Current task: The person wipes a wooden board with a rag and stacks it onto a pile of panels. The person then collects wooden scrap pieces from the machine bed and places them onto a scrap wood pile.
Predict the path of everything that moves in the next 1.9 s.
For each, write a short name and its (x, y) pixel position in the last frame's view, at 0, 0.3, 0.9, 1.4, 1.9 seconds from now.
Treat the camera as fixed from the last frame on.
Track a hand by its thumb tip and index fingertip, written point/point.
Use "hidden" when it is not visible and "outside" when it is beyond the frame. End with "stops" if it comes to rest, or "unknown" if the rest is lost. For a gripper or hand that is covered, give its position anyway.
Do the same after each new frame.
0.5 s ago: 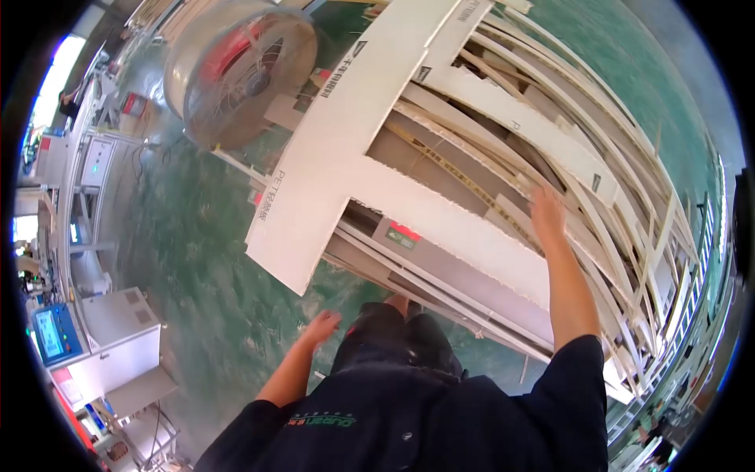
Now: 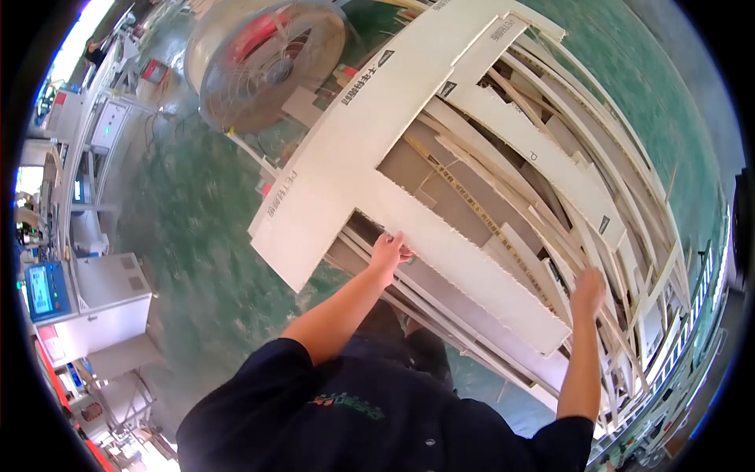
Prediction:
long narrow wooden scrap strip: (552, 234) (532, 259) (502, 241) (502, 241) hidden
left hand: (401, 229)/(402, 237) (402, 231)/(402, 239) (341, 361)/(334, 359) (296, 388)/(311, 386) (199, 337)/(207, 339)
right hand: (579, 282)/(583, 276) (557, 295)/(562, 283) (466, 326)/(467, 311) (341, 280)/(340, 261) (245, 249)/(246, 234)

